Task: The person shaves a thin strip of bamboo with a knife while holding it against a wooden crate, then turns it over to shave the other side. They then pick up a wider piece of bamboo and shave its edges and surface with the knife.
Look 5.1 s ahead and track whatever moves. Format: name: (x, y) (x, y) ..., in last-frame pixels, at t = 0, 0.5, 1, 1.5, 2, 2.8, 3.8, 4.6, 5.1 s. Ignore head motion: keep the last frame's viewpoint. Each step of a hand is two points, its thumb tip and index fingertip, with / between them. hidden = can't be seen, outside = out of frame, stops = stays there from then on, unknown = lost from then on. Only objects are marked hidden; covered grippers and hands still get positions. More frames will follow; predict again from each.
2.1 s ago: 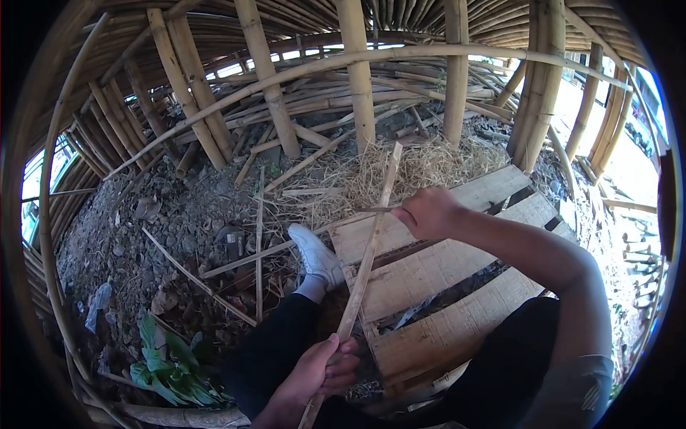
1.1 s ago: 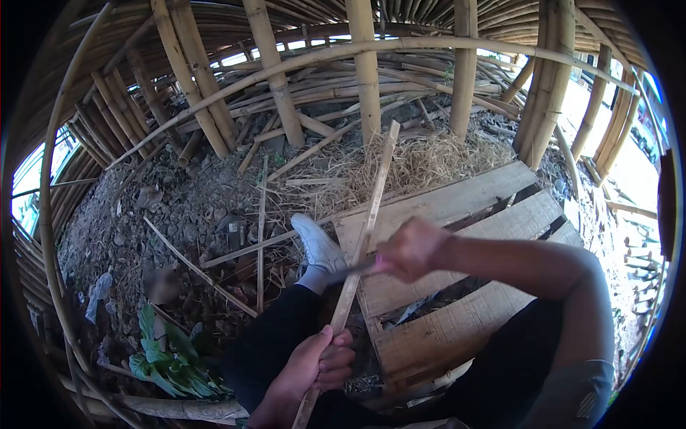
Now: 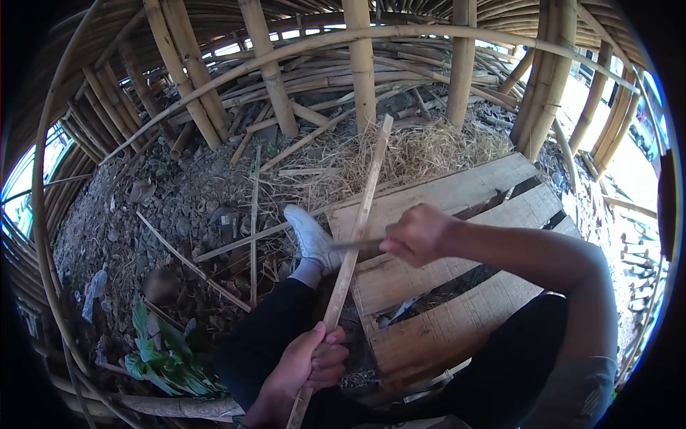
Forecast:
thin bamboo strip: (347, 268) (357, 274) (359, 267) (369, 264) (369, 263) (372, 261) (373, 261) (386, 266) (432, 273)
knife with pink handle: (376, 243) (395, 183) (402, 168) (393, 198) (402, 183) (414, 149) (409, 119) (419, 96) (421, 93)
left hand: (321, 320)/(330, 343) (331, 326)/(337, 348) (328, 330)/(334, 353) (333, 329)/(339, 354) (333, 329)/(341, 354) (335, 331)/(342, 358) (336, 329)/(343, 354) (350, 334)/(360, 360) (377, 351)/(385, 373)
right hand: (389, 235)/(409, 232) (399, 198)/(418, 200) (405, 183)/(422, 185) (399, 181)/(411, 181) (412, 175)/(419, 171) (418, 155)/(433, 162) (406, 138)/(428, 138) (419, 104)/(426, 106) (420, 123)/(430, 119)

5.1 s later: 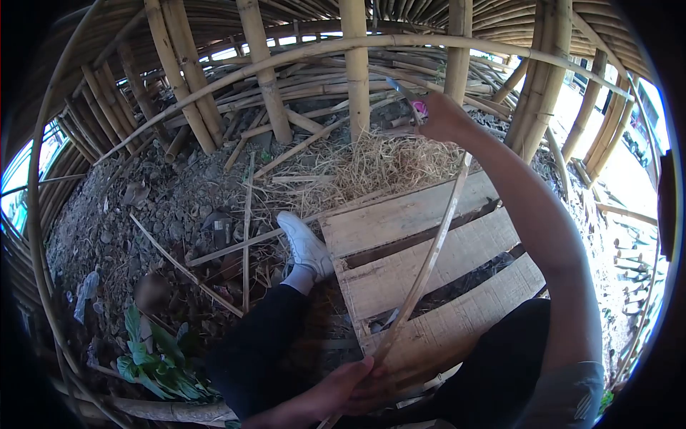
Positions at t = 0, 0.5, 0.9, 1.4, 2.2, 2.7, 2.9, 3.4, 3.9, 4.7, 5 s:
thin bamboo strip: (423, 279) (349, 276) (348, 283) (330, 285) (327, 273) (348, 274) (330, 274) (342, 275) (331, 269) (342, 286) (351, 287)
knife with pink handle: (415, 103) (369, 211) (347, 297) (348, 267) (339, 287) (355, 247) (354, 229) (359, 278) (347, 298) (354, 260) (366, 258)
left hand: (369, 355)/(378, 377) (324, 327)/(330, 352) (325, 326)/(332, 349) (312, 322)/(316, 341) (304, 326)/(304, 345) (317, 331)/(315, 350) (310, 327)/(309, 346) (317, 326)/(317, 345) (303, 325)/(306, 346) (321, 325)/(325, 343) (327, 326)/(332, 344)
right hand: (413, 132)/(423, 129) (374, 216)/(408, 234) (346, 300)/(374, 293) (352, 278)/(388, 282) (343, 288)/(374, 285) (353, 279)/(383, 273) (359, 257)/(388, 256) (357, 286)/(388, 280) (347, 296)/(381, 291) (354, 276)/(384, 274) (366, 268)/(392, 264)

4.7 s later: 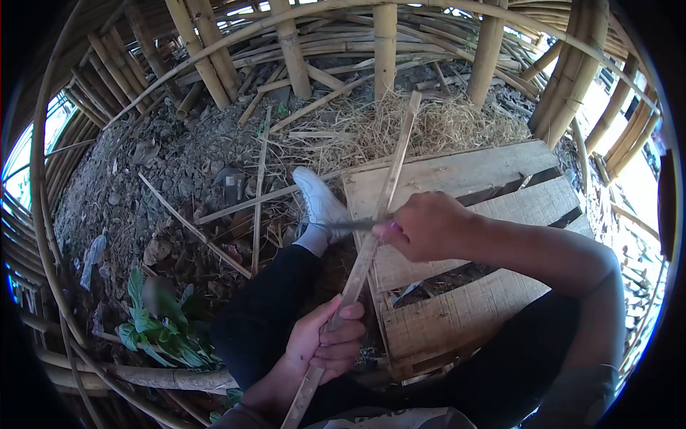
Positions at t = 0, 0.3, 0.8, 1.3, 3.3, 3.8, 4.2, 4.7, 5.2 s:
thin bamboo strip: (367, 253) (377, 255) (368, 251) (375, 260) (387, 263) (437, 243) (408, 247) (374, 255) (390, 257)
knife with pink handle: (381, 224) (393, 223) (387, 223) (383, 247) (324, 323) (434, 60) (417, 198) (380, 269) (403, 208)
left hand: (339, 297)/(343, 318) (346, 298)/(351, 319) (339, 298)/(360, 314) (353, 299)/(354, 327) unknown
right hand: (380, 243)/(411, 242) (393, 234)/(421, 232) (398, 237)/(405, 224) (388, 247)/(409, 240) (334, 342)/(343, 330) (422, 67)/(430, 66) (410, 204)/(440, 211) (388, 271)/(410, 267) (404, 222)/(426, 220)

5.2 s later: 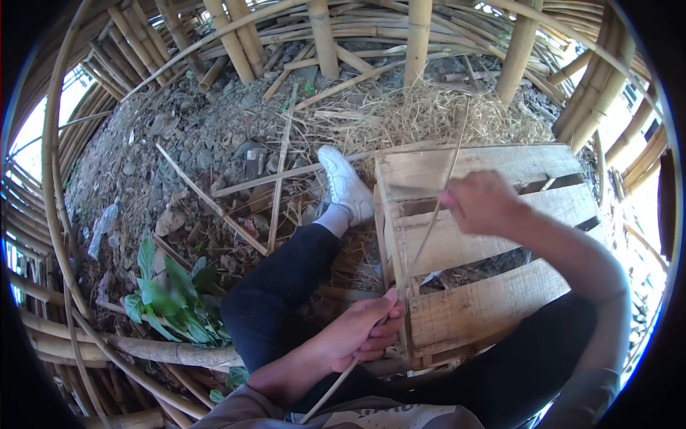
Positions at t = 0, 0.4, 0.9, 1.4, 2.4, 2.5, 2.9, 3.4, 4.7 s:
thin bamboo strip: (423, 242) (421, 238) (426, 234) (430, 230) (414, 272) (416, 274) (425, 249) (434, 227) (583, 256)
knife with pink handle: (437, 194) (415, 202) (423, 194) (432, 185) (451, 167) (454, 168) (449, 169) (476, 126) (583, 250)
right hand: (438, 208)/(458, 209) (417, 222)/(444, 232) unknown

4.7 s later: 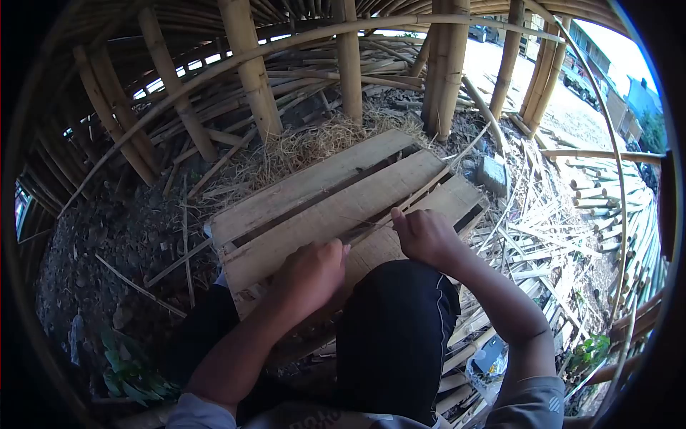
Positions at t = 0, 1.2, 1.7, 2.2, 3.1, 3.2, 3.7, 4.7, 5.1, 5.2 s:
thin bamboo strip: (384, 220) (404, 224) (402, 227) (407, 221) (398, 222) (396, 224) (383, 221) (391, 229) stops
knife with pink handle: (396, 213) (422, 211) (424, 221) (447, 194) (432, 205) (407, 217) (412, 190) (429, 191) (427, 192) (436, 185)
left hand: (345, 250)/(333, 263) (356, 271)/(348, 278) (356, 273)/(346, 281) (356, 272)/(345, 280) (341, 265)/(331, 279) (339, 265)/(329, 276) (312, 269)/(301, 276) (324, 275)/(311, 288) stops
right hand: (398, 219)/(409, 233) (421, 204)/(433, 212) (432, 204)/(446, 217) (451, 188)/(462, 199) (426, 209)/(429, 187) (410, 224)/(410, 205) (419, 189)/(424, 192) (432, 186)/(447, 211) (427, 187)/(444, 211) (429, 185)/(443, 206)

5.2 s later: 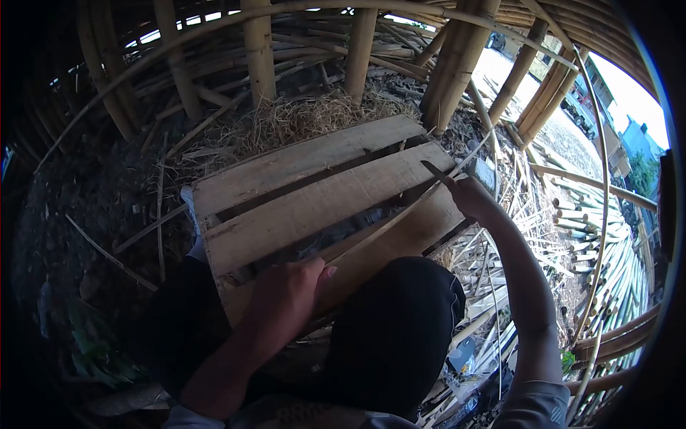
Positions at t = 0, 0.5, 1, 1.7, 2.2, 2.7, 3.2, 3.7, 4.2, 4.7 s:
thin bamboo strip: (390, 222) (386, 222) (388, 220) (402, 211) (386, 217) (392, 229) (382, 204) (359, 182) (396, 223) (415, 224)
knife with pink handle: (447, 181) (436, 181) (422, 188) (451, 178) (509, 207) (482, 228) (467, 213) (465, 181) (474, 227) (499, 207)
slatted wooden crate: (334, 205) (334, 205) (334, 205) (334, 205) (334, 205) (334, 205) (339, 216) (319, 211) (337, 213) (342, 209)
left hand: (330, 269)/(312, 279) (331, 265)/(312, 278) (331, 266)/(314, 279) (340, 270)/(342, 296) (302, 279)/(300, 304) (322, 336)/(296, 309) (293, 315)/(280, 272) (261, 280)/(268, 205) (305, 322)/(311, 272) (309, 323)/(319, 268)
right hand: (440, 180)/(450, 204) (425, 183)/(436, 210) (415, 190)/(423, 214) (451, 180)/(447, 198) (513, 206)/(503, 227) (460, 255)/(476, 220) (454, 223)/(467, 206) (451, 198)/(461, 178) (464, 235)/(474, 223) (475, 221)/(491, 217)

